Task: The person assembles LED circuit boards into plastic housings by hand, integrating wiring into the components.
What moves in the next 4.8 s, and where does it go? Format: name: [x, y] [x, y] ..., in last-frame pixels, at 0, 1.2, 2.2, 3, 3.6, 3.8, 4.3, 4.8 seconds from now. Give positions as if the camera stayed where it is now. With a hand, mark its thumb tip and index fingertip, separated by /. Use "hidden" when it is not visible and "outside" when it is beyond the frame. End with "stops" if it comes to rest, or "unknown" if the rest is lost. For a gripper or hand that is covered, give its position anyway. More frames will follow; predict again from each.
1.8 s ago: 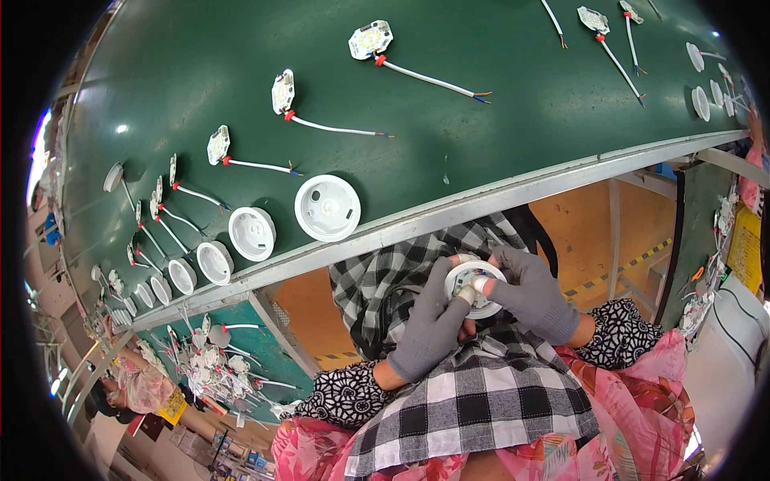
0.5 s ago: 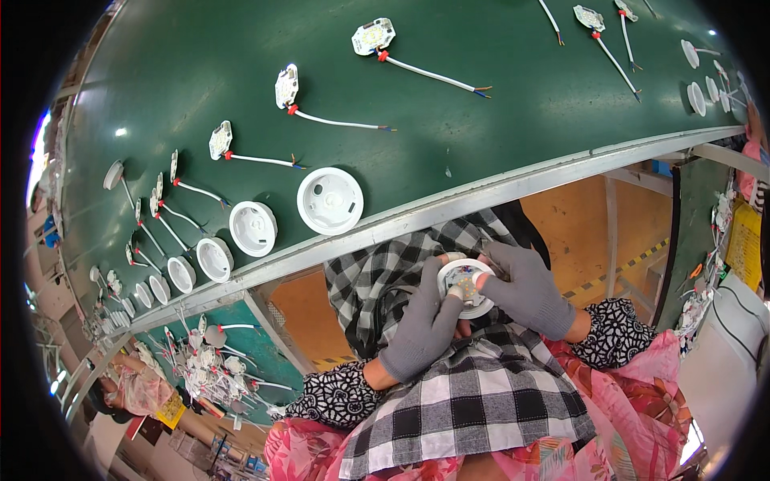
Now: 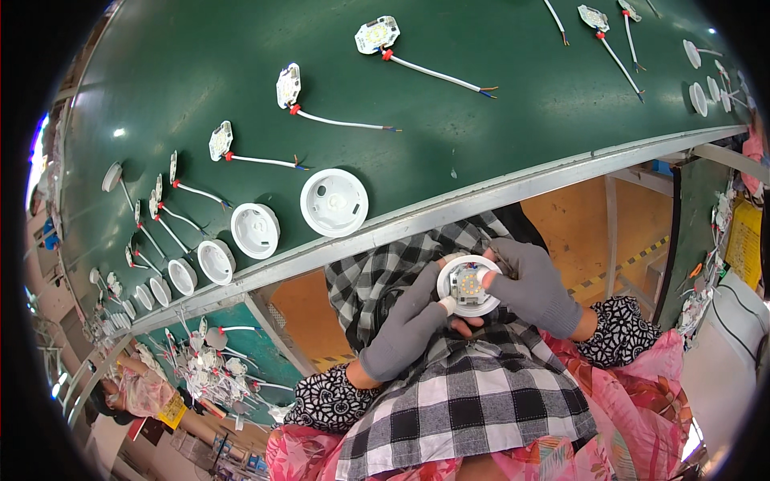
white round housing with fitted LED board: [469, 286] [467, 302] [465, 301] [468, 307] [472, 311] [472, 313] [471, 309] [468, 305]
thin metal tweezers: hidden [486, 270] [484, 277] [485, 283] [485, 287] [485, 289] [480, 284] [476, 278]
left hand: [451, 302]/[464, 262] [460, 305]/[467, 273] [452, 299]/[464, 270] [455, 305]/[464, 279] [462, 319]/[463, 280] [461, 320]/[463, 280] [462, 319]/[462, 276] [478, 323]/[464, 279]
right hand: [481, 278]/[490, 273] [470, 296]/[479, 288] [474, 302]/[476, 287] [475, 307]/[477, 295] [471, 306]/[474, 295] [472, 309]/[477, 301] [470, 299]/[470, 291] [464, 300]/[466, 288]

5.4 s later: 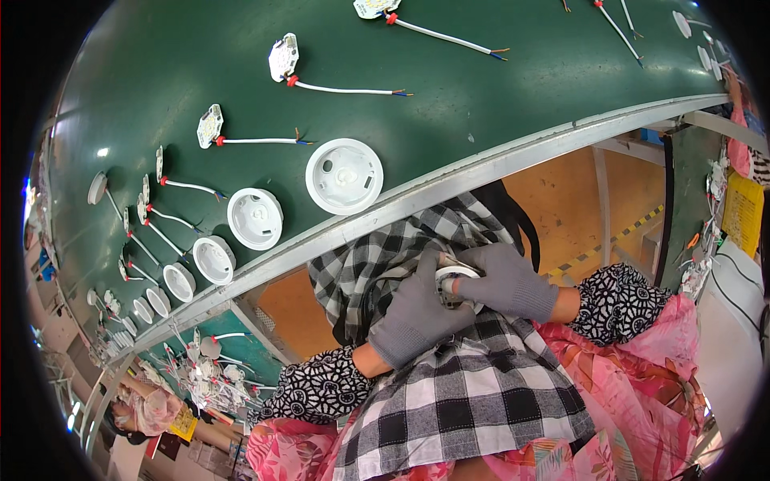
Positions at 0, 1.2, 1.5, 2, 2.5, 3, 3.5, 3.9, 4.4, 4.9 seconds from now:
white round housing with fitted LED board: [457, 290] [460, 293] [454, 288] [435, 268] [437, 272] [432, 261] [425, 285] [432, 291] [427, 295] [421, 294]
thin metal tweezers: [460, 262] hidden hidden hidden hidden hidden [455, 259] [456, 275] [457, 293] [452, 291]
left hand: [469, 305]/[451, 260] [453, 301]/[449, 260] [462, 299]/[448, 255] [447, 279]/[431, 240] [429, 279]/[428, 241] [425, 267]/[428, 233] [428, 283]/[423, 263] [434, 286]/[433, 264] [429, 286]/[422, 271] [425, 283]/[419, 272]
right hand: [453, 285]/[456, 273] [464, 287]/[460, 275] [458, 282]/[456, 270] [457, 273]/[453, 259] [464, 274]/[448, 267] [450, 262]/[440, 241] [456, 271]/[453, 265] [469, 290]/[466, 279] [471, 306]/[467, 286] [466, 310]/[464, 283]

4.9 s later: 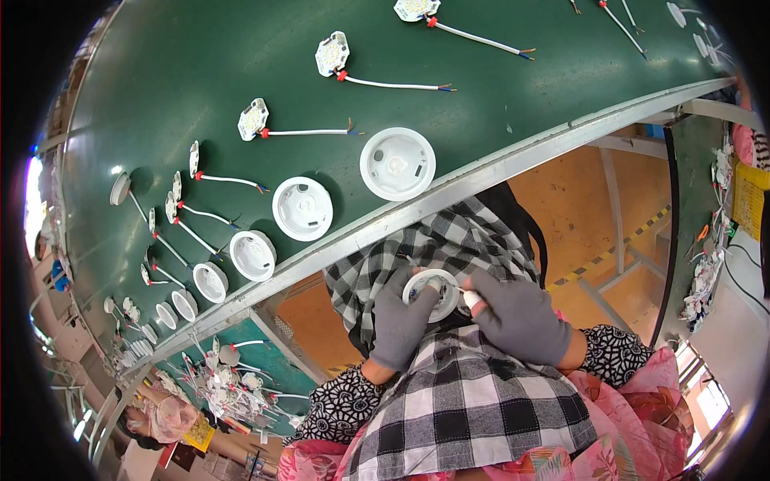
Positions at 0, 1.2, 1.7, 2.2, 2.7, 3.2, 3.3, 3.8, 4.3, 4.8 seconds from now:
white round housing with fitted LED board: [431, 295] [433, 283] [438, 286] [441, 286] [441, 288] [440, 269] [444, 269] [437, 272] [424, 280] [433, 289]
thin metal tweezers: [460, 290] [463, 263] [459, 280] [463, 276] [466, 271] [470, 265] [469, 266] [457, 268] [445, 270] hidden
left hand: [434, 284]/[429, 276] [424, 279]/[430, 266] [438, 276]/[432, 272] [441, 279]/[432, 276] [442, 281]/[430, 276] [425, 267]/[439, 249] [430, 273]/[442, 253] [441, 286]/[438, 250] [424, 281]/[420, 266] [430, 288]/[421, 276]
right hand: [475, 308]/[471, 282] [465, 275]/[467, 269] [480, 293]/[481, 278] [469, 295]/[472, 279] [469, 291]/[470, 279] [462, 292]/[462, 260] [467, 286]/[467, 258] [468, 273]/[464, 258] [462, 284]/[462, 269] [459, 302]/[466, 289]

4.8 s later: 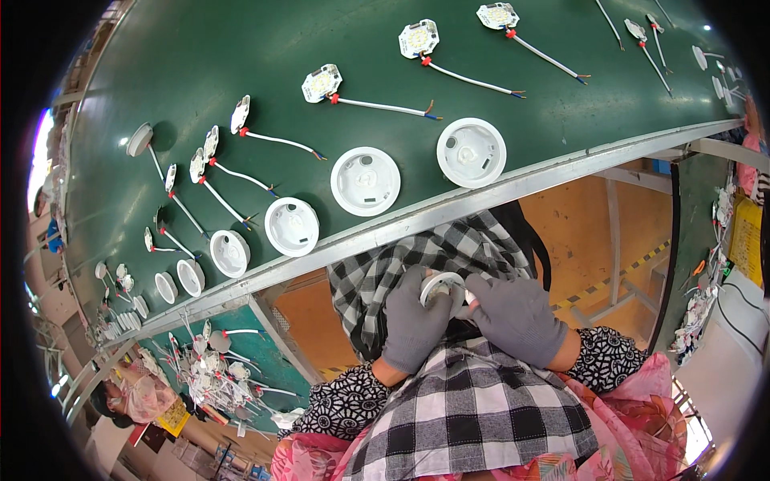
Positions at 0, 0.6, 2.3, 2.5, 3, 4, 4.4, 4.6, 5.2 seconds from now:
white round housing with fitted LED board: [443, 293] [447, 292] outside outside stops
LED board with white cable and red grommet: [197, 165] [197, 165] [197, 165] [197, 165] [244, 64] [574, 186] [551, 200] [550, 209] [527, 220]
left hand: [444, 289]/[436, 277] [447, 285]/[439, 275] [544, 198]/[555, 195] [374, 187]/[375, 178] [270, 113]/[266, 114] [452, 312]/[468, 271] [520, 247]/[522, 236] [511, 248]/[517, 247] [494, 259]/[491, 245]
right hand: [472, 305]/[480, 292] [474, 299]/[481, 289] outside outside [591, 71]/[573, 65] [572, 171]/[562, 184] [545, 198]/[526, 206] [543, 209]/[519, 210] [527, 210]/[510, 232]

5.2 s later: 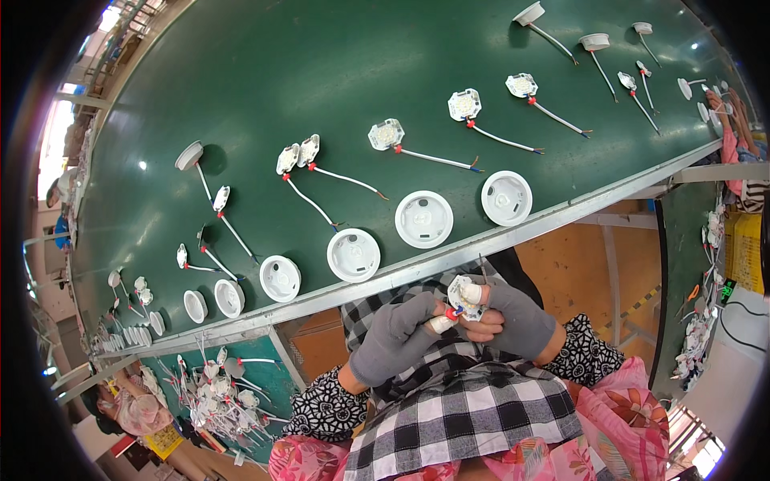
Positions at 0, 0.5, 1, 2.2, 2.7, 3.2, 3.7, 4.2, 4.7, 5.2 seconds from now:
LED board with white cable and red grommet: [466, 297] [515, 254] [555, 254] [435, 253] [514, 281] [443, 300] [419, 285] [406, 302] stops
white round plastic housing: [354, 255] [354, 255] [354, 255] [419, 289] [387, 295] [396, 300] [414, 304] [405, 308] [401, 308] [397, 316]
thin metal tweezers: hidden [534, 230] hidden hidden [544, 253] [492, 258] [451, 262] [428, 303] [419, 305] [399, 318]
left hand: [446, 325]/[444, 312] [422, 318]/[424, 303] [389, 312]/[367, 267] [446, 327]/[401, 257] [431, 317]/[370, 264] [426, 311]/[369, 272] [433, 339]/[396, 270] [427, 337]/[385, 281] [432, 342]/[369, 285] [388, 344]/[367, 291]
right hand: [473, 284]/[457, 303] [522, 236]/[528, 261] [562, 240]/[549, 260] [446, 279]/[443, 251] [536, 275]/[514, 283] [461, 302]/[438, 283] [433, 286]/[422, 280] [423, 317]/[416, 299] [414, 349]/[423, 260] [415, 357]/[411, 271]

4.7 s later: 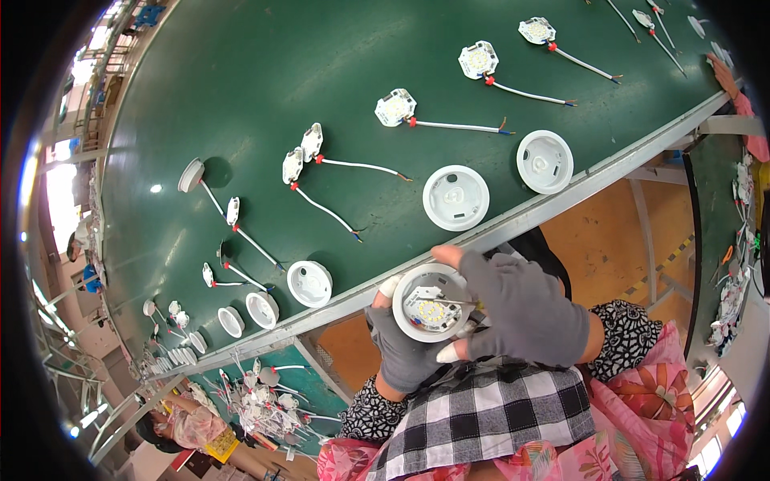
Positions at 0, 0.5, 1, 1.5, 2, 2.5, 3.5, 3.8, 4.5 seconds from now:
LED board with white cable and red grommet: [431, 309] [430, 312] [422, 319] [419, 324] hidden hidden hidden [276, 352] [468, 284]
white round plastic housing: [432, 303] [429, 312] [421, 320] [418, 325] [438, 339] [469, 355] [484, 338] [274, 354] [467, 285]
thin metal tweezers: [449, 302] [430, 317] [423, 324] [419, 326] [447, 341] [483, 345] hidden hidden hidden
left hand: [470, 332]/[394, 282] [423, 341]/[394, 286] [407, 340]/[403, 307] [401, 339]/[392, 322] [426, 361]/[422, 345] [454, 376]/[455, 361] [468, 363]/[464, 333] [300, 379]/[290, 362] [433, 320]/[416, 275]
right hand: [448, 350]/[448, 251] [453, 354]/[436, 264] [449, 364]/[424, 275] [445, 367]/[421, 277] [453, 384]/[438, 304] [480, 381]/[460, 335] [495, 357]/[473, 316] [410, 338]/[396, 286] [502, 276]/[478, 274]

